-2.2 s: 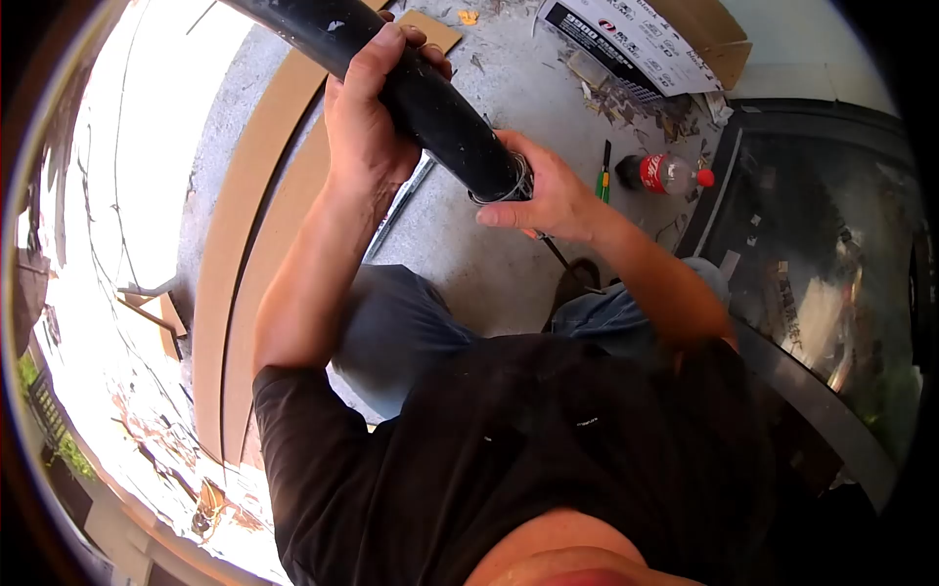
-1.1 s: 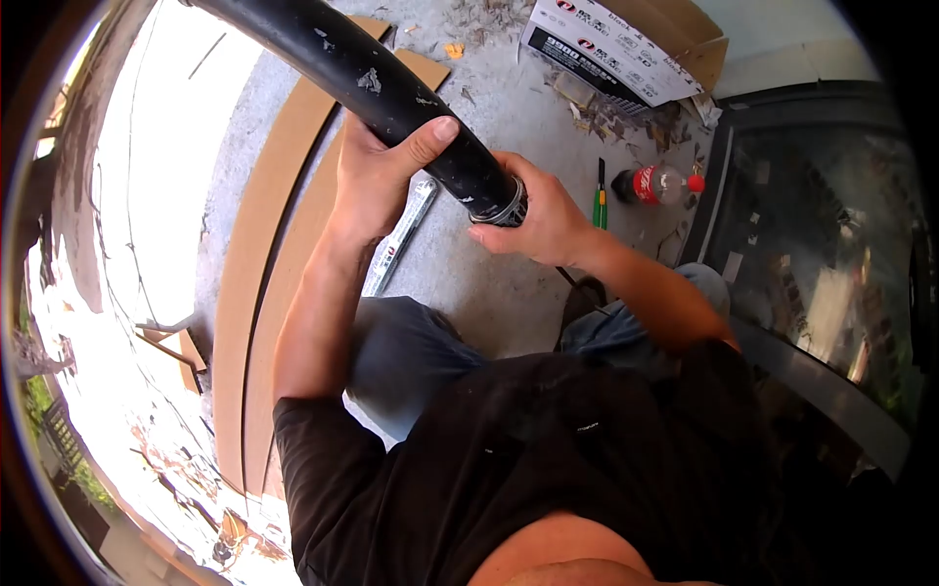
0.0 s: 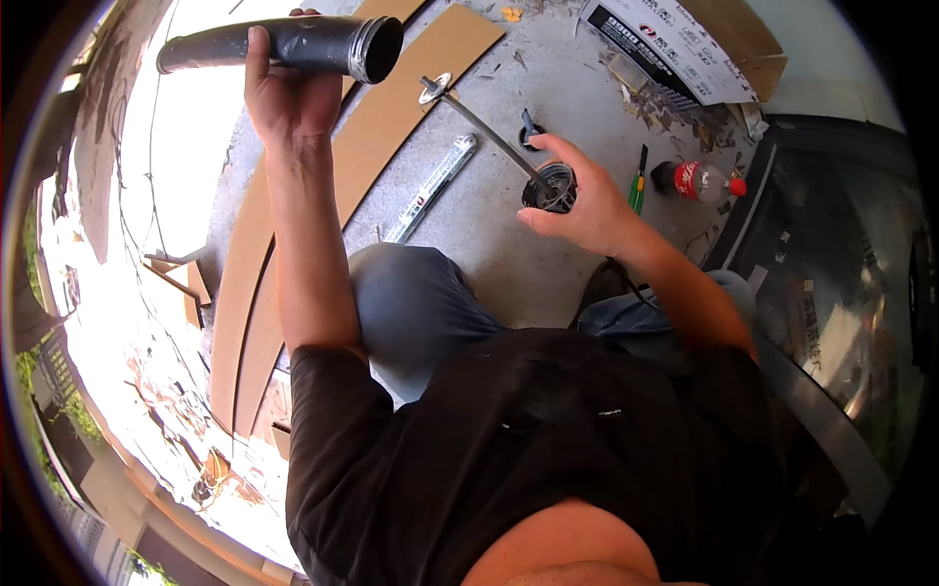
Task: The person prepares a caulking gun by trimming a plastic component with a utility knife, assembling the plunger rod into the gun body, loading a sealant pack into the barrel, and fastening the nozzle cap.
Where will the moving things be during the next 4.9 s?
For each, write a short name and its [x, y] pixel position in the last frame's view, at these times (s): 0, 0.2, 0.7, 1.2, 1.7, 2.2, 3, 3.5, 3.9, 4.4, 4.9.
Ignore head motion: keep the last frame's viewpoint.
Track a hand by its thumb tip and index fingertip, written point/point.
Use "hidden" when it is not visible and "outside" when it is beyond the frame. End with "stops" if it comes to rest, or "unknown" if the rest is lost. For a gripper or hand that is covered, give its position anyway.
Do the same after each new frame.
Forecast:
black caulking gun barrel tube: [279, 44] [263, 56] [199, 90] [334, 63] [428, 11] [460, 69] [467, 87] [458, 86] [409, 49] [631, 71] [628, 82]
orange caulking gun handle with plunger rod: [549, 188] [550, 195] [530, 217] [532, 245] [555, 263] stops
white plastic piston disc: hidden hidden [213, 72] [326, 52] [423, 55] [493, 66] hidden hidden [421, 42] hidden hidden
left hand: [251, 44]/[292, 17] [228, 63]/[264, 32] [185, 81]/[194, 59] [272, 44]/[330, 17] [456, 104]/[442, 47] [436, 103]/[438, 58] [408, 84]/[421, 57] [396, 80]/[410, 55] [403, 84]/[399, 56] [480, 106]/[467, 41] [453, 91]/[460, 66]
right hand: [525, 217]/[534, 142] [525, 224]/[531, 151] [515, 237]/[518, 170] [524, 262]/[523, 215] [570, 192]/[578, 177] [640, 212]/[653, 206] [584, 131]/[590, 113] [571, 133]/[573, 119] [596, 132]/[589, 98] [578, 95]/[593, 56] [656, 59]/[656, 47]

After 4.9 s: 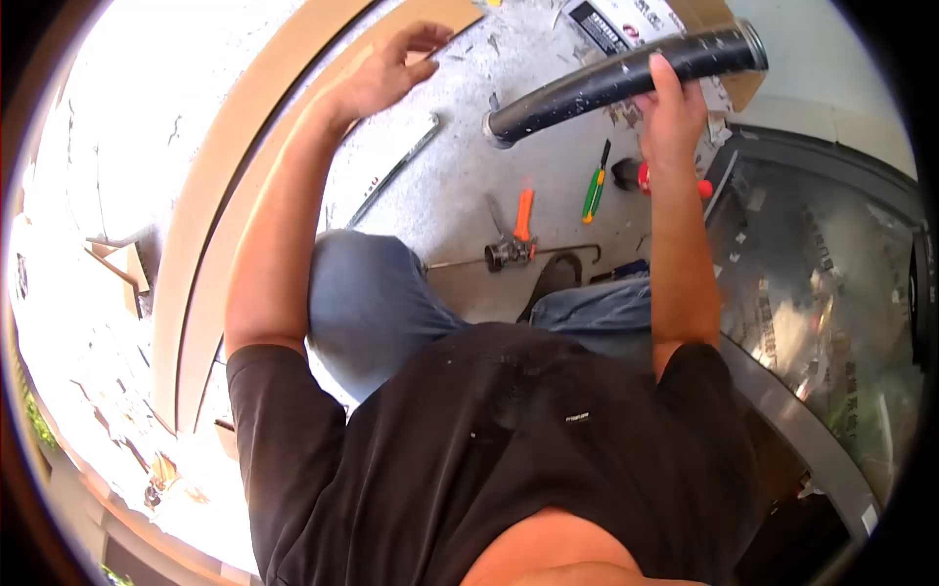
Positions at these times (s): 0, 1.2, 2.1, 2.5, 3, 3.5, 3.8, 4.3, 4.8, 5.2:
black caulking gun barrel tube: [624, 76] [805, 101] [632, 60] [664, 66] [666, 92] [572, 136] [586, 138] stops
left hand: [437, 62]/[449, 37] [441, 3]/outside [482, 55]/[482, 26] [444, 32]/outside [449, 51]/outside [454, 22]/outside [371, 73]/outside unknown
right hand: [660, 60]/[657, 49] [848, 139]/[835, 89] [632, 67]/[651, 57] [660, 72]/[675, 50] [700, 83]/[703, 78] [565, 98]/[596, 94] [543, 129]/[555, 112] [509, 148]/[514, 126] [522, 17]/[521, 13] outside

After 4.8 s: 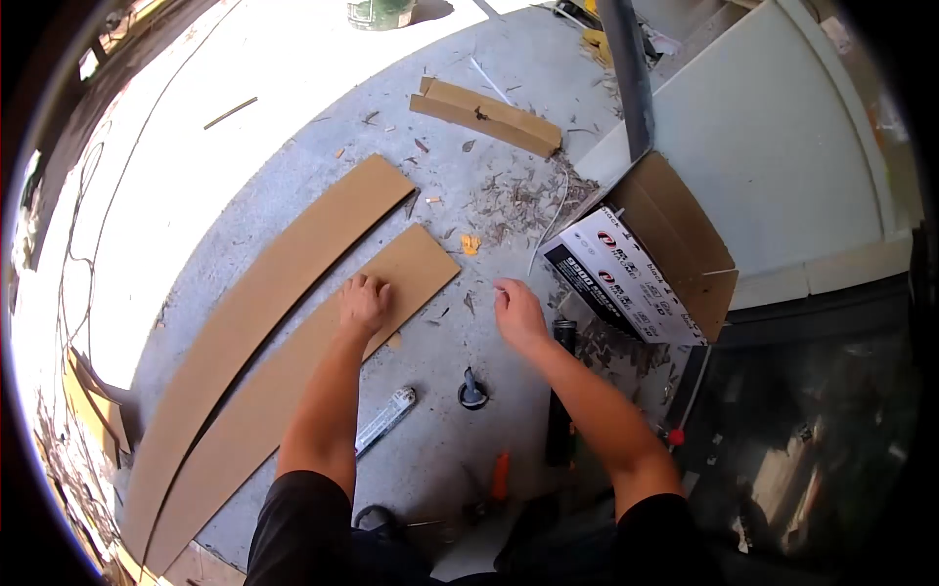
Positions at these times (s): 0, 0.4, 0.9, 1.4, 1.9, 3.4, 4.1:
orange caulking gun handle with plunger rod: [489, 501] [489, 501] [489, 501] [489, 501] [489, 501] [489, 501] [462, 499]
white plastic piston disc: hidden hidden hidden hidden hidden [406, 527] [337, 495]
left hand: [387, 289]/[380, 284] [384, 286]/[379, 285] [380, 288]/[378, 283] [380, 290]/[378, 284] [383, 291]/[377, 288] [384, 534]/[395, 528] [295, 507]/[332, 498]
right hand: [499, 293]/[497, 285] [525, 163]/[530, 157] [525, 163]/[525, 164] [528, 165]/[533, 161] [465, 197]/[467, 185] [389, 547]/[383, 524] [442, 526]/[430, 516]

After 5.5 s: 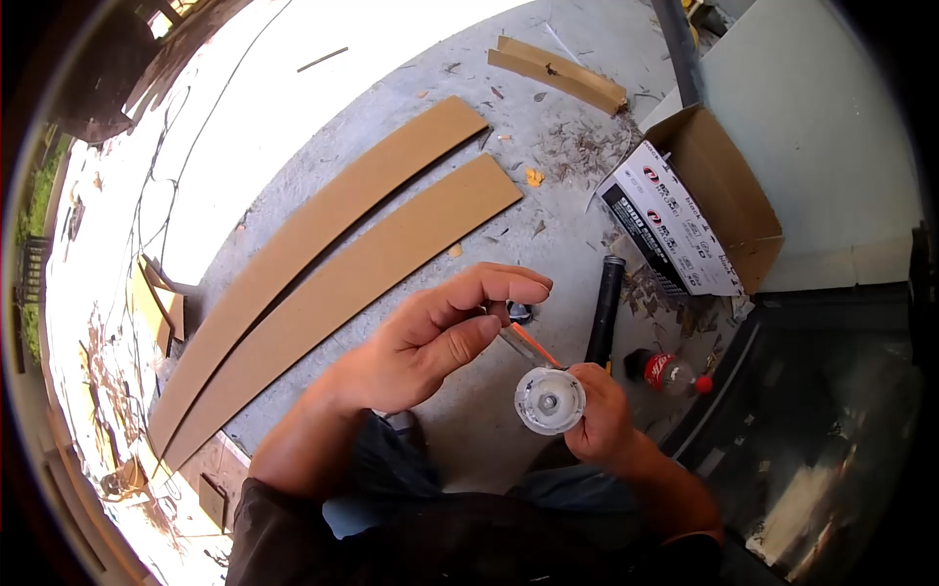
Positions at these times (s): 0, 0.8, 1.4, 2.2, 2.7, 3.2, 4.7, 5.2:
orange caulking gun handle with plunger rod: [540, 356] [565, 389] [558, 392] [552, 391] [554, 396] [553, 400] [534, 340] [543, 372]
white plastic piston disc: [549, 401] [546, 371] [542, 363] [536, 365] stops
small metal nut: [486, 312] [520, 321] [540, 353] [531, 347] [529, 350] [530, 352] [536, 375] [534, 374]
left hand: [508, 353]/[540, 305] [509, 328]/[541, 294] [529, 369]/[549, 336] [528, 363]/[546, 335] [523, 369]/[536, 339] [524, 367]/[533, 343] [525, 386]/[525, 366] [524, 398]/[534, 364]

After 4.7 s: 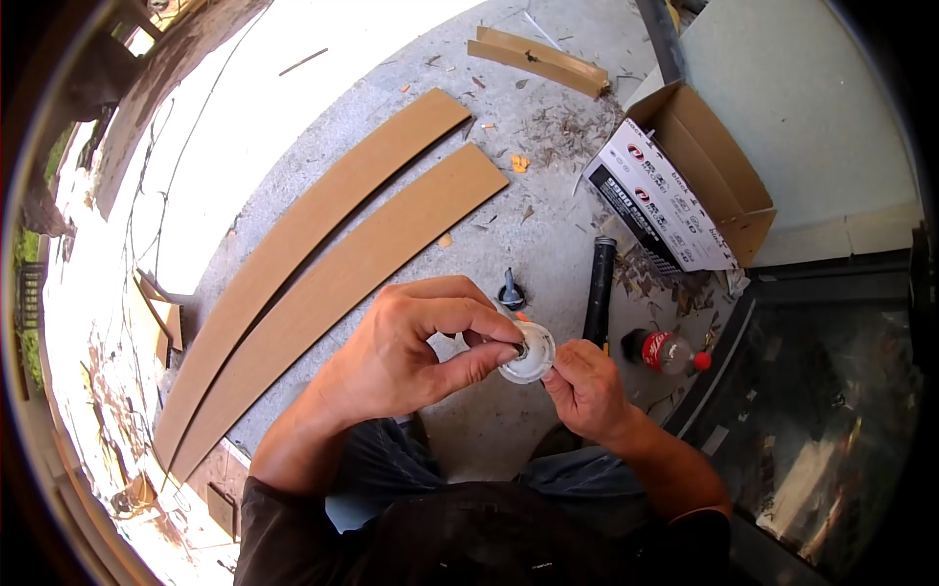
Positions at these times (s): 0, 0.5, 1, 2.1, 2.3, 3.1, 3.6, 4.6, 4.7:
orange caulking gun handle with plunger rod: [525, 321] [536, 352] [546, 384] [545, 392] [543, 392] [536, 395] [472, 408] [520, 331] [522, 331]
white plastic piston disc: [527, 352] [530, 349] [534, 350] [550, 346] [552, 350] [522, 357] [526, 381] stops
small metal nut: [522, 349] [520, 348] [527, 347] [539, 339] [540, 345] [512, 357] [515, 364] [522, 379] [520, 379]
left hand: [512, 361]/[511, 340] [512, 373]/[520, 338] [514, 368]/[519, 339] [527, 378]/[530, 341] [524, 381]/[527, 350] [499, 371]/[502, 349] [498, 397]/[506, 376] [507, 395]/[513, 370] [504, 390]/[513, 369]
right hand: [538, 371]/[538, 347] [542, 369]/[542, 345] [541, 370]/[542, 346] [534, 375]/[549, 361] [537, 374]/[546, 357] [528, 380]/[536, 360] [527, 385]/[528, 364] [531, 386]/[544, 367] [531, 389]/[542, 372]

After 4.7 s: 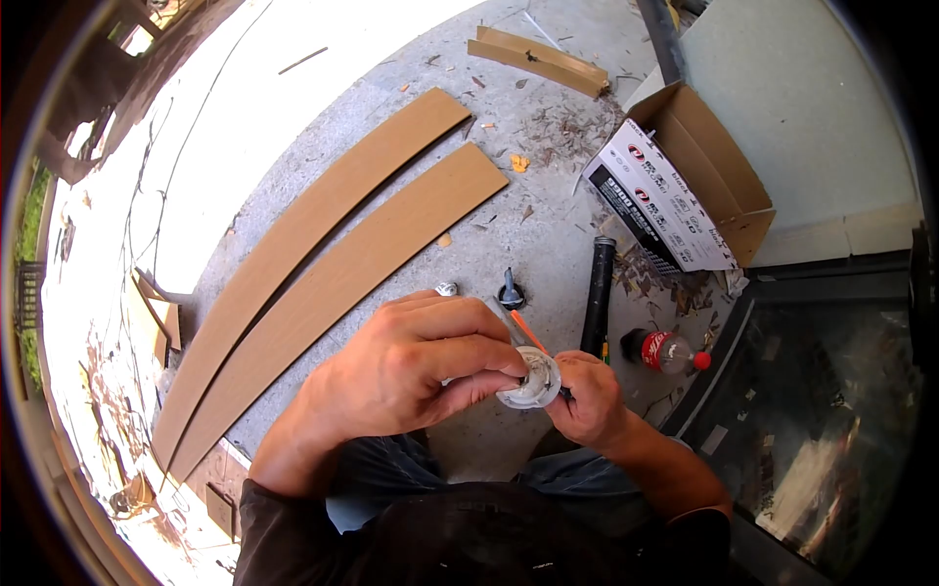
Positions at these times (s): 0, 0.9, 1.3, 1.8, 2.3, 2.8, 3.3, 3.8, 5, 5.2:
orange caulking gun handle with plunger rod: [524, 331] [540, 438] [532, 443] [526, 435] [514, 434] [514, 415] [539, 443] [532, 432] [552, 437] [519, 416]
white plastic piston disc: [533, 378] [539, 396] [551, 384] [545, 386] [539, 389] [536, 361] [518, 400] [526, 387] [534, 363] [537, 358]
small metal nut: [524, 379] [531, 401] [545, 395] [546, 390] [542, 389] [536, 362] hidden hidden [527, 361] [529, 357]
left hand: [508, 390]/[517, 369] [516, 411]/[524, 391] [546, 427]/[548, 390] [543, 398]/[556, 343] [538, 395]/[557, 359] [530, 362]/[536, 339] [517, 422]/[542, 392] [526, 392]/[546, 350] [516, 369]/[549, 327] [516, 364]/[551, 329]
right hand: [533, 389]/[544, 372] [525, 393]/[521, 369] [530, 390]/[530, 362] [534, 385]/[530, 365] [532, 386]/[533, 370] [538, 369]/[531, 352] [521, 400]/[512, 386] [532, 379]/[523, 361] [536, 374]/[519, 355] [540, 370]/[528, 352]

